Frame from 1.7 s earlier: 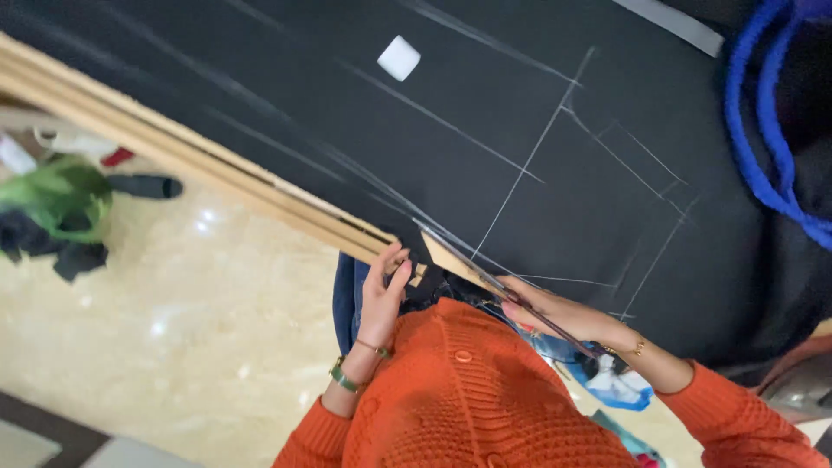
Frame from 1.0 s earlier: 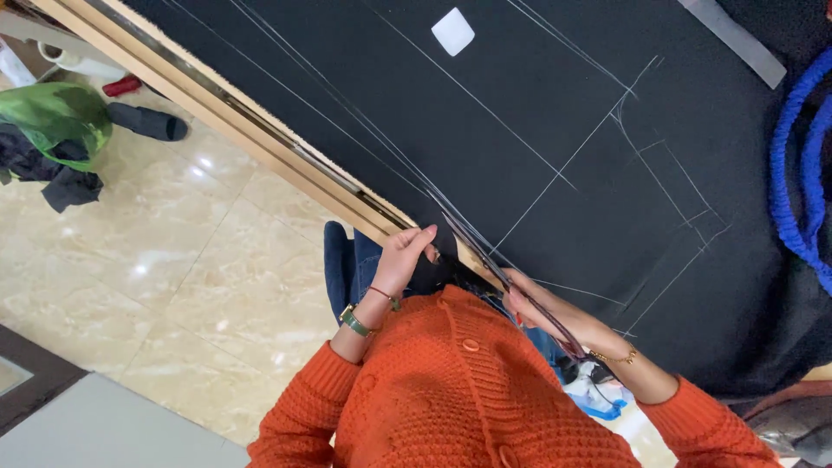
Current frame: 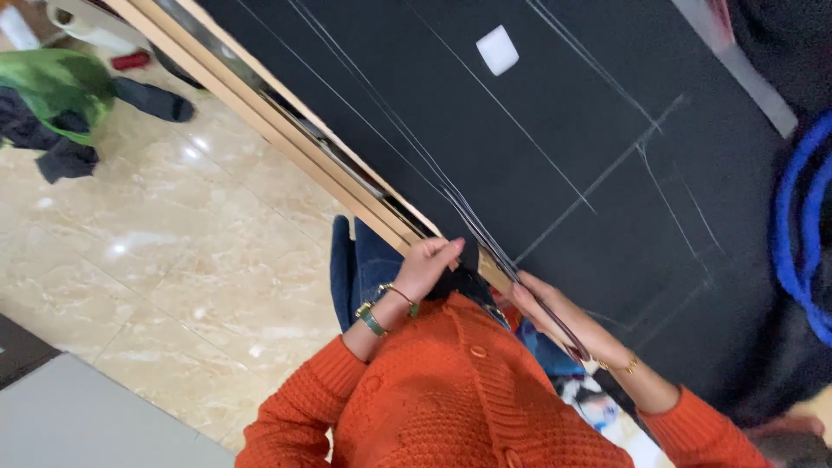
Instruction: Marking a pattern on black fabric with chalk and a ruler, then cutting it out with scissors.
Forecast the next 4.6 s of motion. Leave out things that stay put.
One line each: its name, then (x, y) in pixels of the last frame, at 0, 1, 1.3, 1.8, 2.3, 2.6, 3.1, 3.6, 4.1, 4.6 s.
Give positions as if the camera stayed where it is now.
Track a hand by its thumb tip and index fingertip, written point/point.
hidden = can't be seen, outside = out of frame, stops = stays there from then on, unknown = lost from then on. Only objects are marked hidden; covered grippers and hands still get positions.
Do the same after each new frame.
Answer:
large tailor's scissors: (510, 270) (499, 257) (498, 257) (499, 256) (500, 260) (502, 257) (499, 255) (493, 249) (483, 234) (474, 226)
black fabric edge strip: (465, 255) (443, 236) (445, 236) (443, 227) (446, 229) stops
left hand: (461, 243)/(458, 266) (441, 217)/(438, 248) (437, 211)/(433, 247) (431, 200)/(427, 245) (439, 206)/(431, 246) (444, 208)/(434, 245) stops
right hand: (507, 283)/(515, 311) (500, 267)/(489, 278) (502, 270)/(490, 268) (499, 268)/(488, 282) (500, 273)/(504, 275) (499, 269)/(498, 273) (506, 259)/(486, 277) (497, 256)/(490, 258) (479, 244)/(485, 254) (471, 228)/(472, 255)

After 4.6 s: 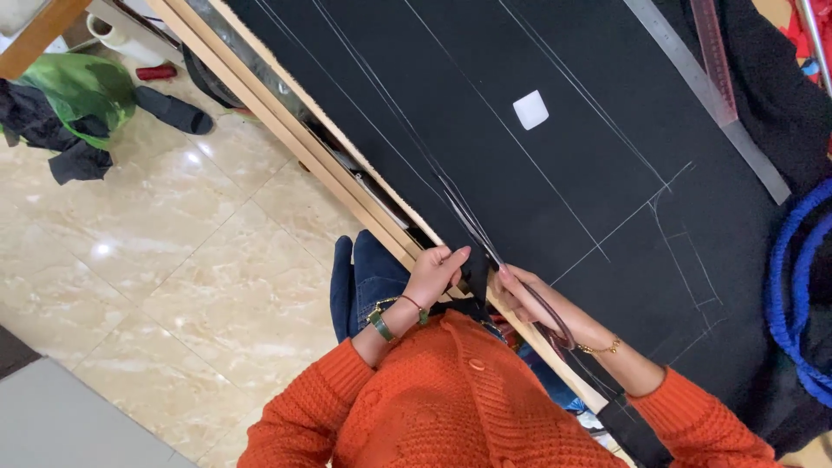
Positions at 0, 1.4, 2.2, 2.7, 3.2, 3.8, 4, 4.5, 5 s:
large tailor's scissors: (499, 263) (464, 202) (428, 149) (424, 143) (407, 122) (394, 103) (380, 84) (363, 60) (352, 47)
black fabric edge strip: (474, 266) (468, 264) (464, 259) (417, 177) (371, 121) (368, 119) stops
left hand: (469, 248)/(462, 275) (468, 251)/(452, 283) (470, 252)/(451, 279) (440, 207)/(425, 217) (359, 141)/(350, 148) stops
right hand: (498, 265)/(494, 290) (456, 203)/(469, 229) (419, 150)/(436, 184) (417, 144)/(432, 179) (396, 129)/(419, 157) (386, 105)/(400, 142) (370, 85)/(387, 123) (355, 61)/(375, 95) (343, 47)/(363, 86)

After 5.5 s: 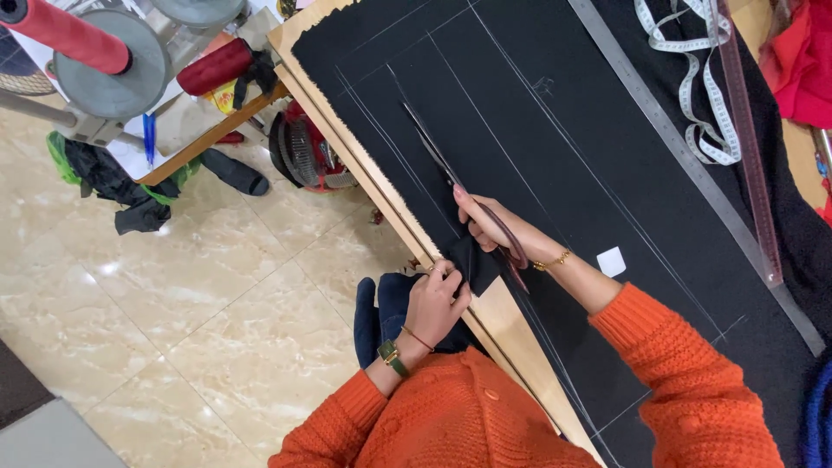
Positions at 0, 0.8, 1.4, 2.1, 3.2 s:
large tailor's scissors: (458, 185) (442, 159) (433, 144) (430, 129) (528, 220)
right hand: (453, 189)/(462, 219) (436, 162)/(447, 194) (428, 144)/(436, 182) (424, 127)/(437, 165) (531, 233)/(518, 253)

